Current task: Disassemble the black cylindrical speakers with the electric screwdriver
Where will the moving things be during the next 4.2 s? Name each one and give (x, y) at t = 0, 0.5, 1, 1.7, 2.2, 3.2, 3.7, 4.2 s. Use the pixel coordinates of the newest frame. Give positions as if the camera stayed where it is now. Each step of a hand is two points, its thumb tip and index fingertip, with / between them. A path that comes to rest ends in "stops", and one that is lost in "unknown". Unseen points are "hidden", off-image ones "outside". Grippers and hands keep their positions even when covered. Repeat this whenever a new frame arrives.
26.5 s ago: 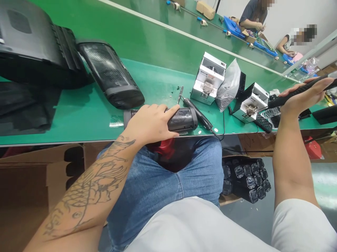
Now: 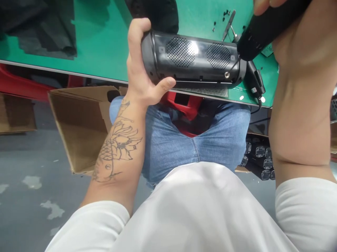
black cylindrical speaker: (194, 60) (200, 60) (197, 77) (196, 76) (191, 72) (112, 157) (153, 124) (219, 126)
black electric screwdriver: hidden hidden (286, 96) (259, 89) (259, 81) (198, 111) (231, 102) (281, 127)
left hand: (173, 88)/(147, 23) (187, 78)/(152, 30) (164, 67)/(154, 55) (162, 65)/(152, 59) (158, 57)/(152, 51) (3, 196)/(27, 150) (95, 127)/(92, 103) (198, 117)/(191, 108)

